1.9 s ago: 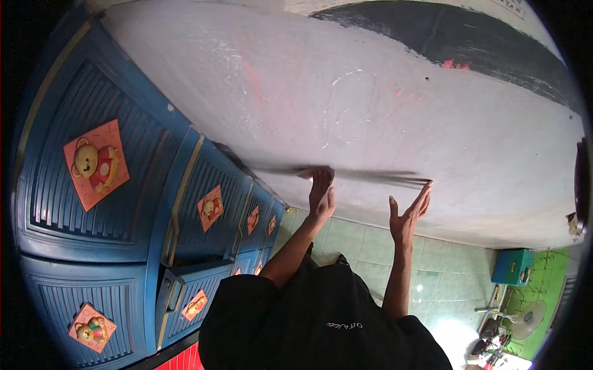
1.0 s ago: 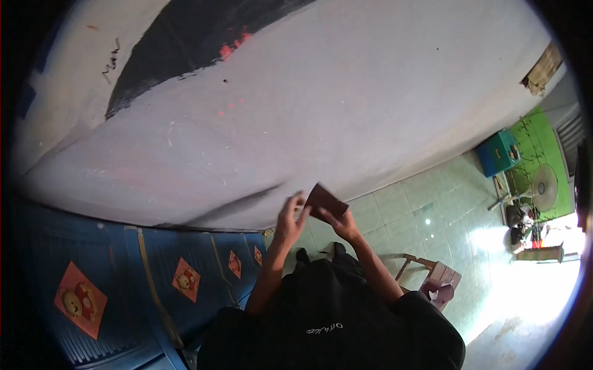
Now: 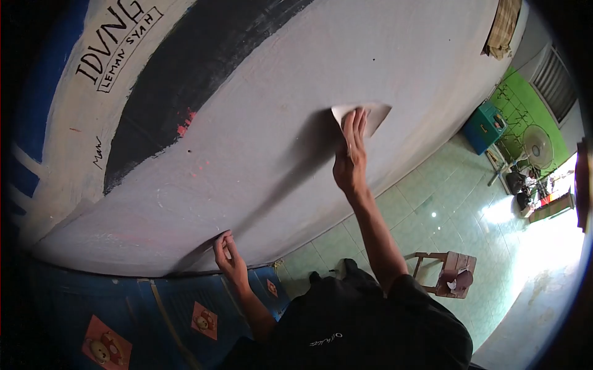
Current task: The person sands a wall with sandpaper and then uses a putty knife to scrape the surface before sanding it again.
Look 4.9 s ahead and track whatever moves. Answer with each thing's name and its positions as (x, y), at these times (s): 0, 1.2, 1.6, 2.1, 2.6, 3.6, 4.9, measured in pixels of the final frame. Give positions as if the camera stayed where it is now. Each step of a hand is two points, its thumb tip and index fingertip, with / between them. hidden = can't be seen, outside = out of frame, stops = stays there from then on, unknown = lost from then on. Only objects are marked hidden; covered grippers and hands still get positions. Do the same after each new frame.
brown sandpaper sheet with pale backing: (361, 117) (382, 120) (376, 152) (375, 152) (350, 173) (318, 179) (298, 145)
left hand: (227, 237)/(229, 230) (234, 236)/(233, 229) (239, 234)/(236, 229) stops
right hand: (339, 137)/(350, 109) (361, 125)/(374, 102) (370, 152)/(382, 138) (366, 152)/(381, 139) (337, 184)/(342, 167) (311, 196)/(307, 175) (298, 174)/(282, 150)

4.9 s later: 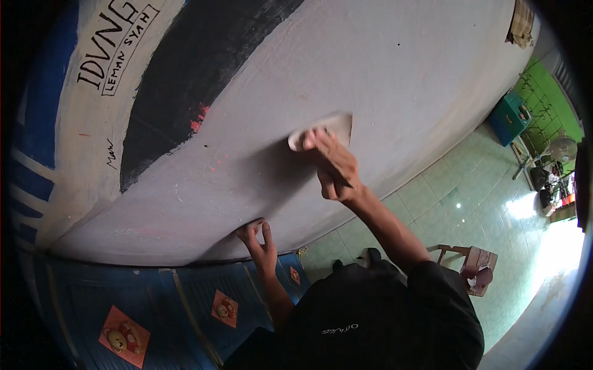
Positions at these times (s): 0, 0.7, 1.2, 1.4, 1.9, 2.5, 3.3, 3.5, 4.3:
brown sandpaper sheet with pale backing: (322, 135) (320, 160) (321, 162) (314, 135) (322, 133) (311, 134) (279, 158) (269, 134) (266, 161)
left hand: (266, 223)/(262, 220) (267, 223)/(262, 220) (268, 223)/(263, 220) (266, 222)/(261, 218) (267, 224)/(263, 219) (268, 226)/(263, 220) (211, 241)/(210, 235) (211, 242)/(211, 236) (217, 243)/(213, 238)
right hand: (322, 165)/(305, 141) (321, 179)/(307, 163) (323, 179)/(310, 162) (315, 161)/(296, 132) (316, 159)/(300, 134) (296, 168)/(286, 138) (263, 180)/(262, 149) (261, 157)/(246, 130) (261, 175)/(246, 155)

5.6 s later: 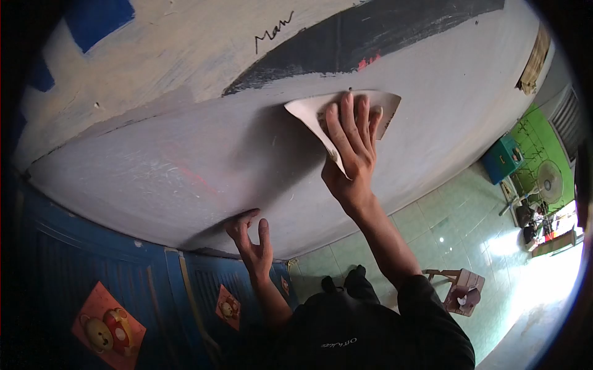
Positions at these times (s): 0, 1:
brown sandpaper sheet with pale backing: (343, 118) (352, 144)
right hand: (319, 147)/(329, 108) (339, 159)/(342, 131)

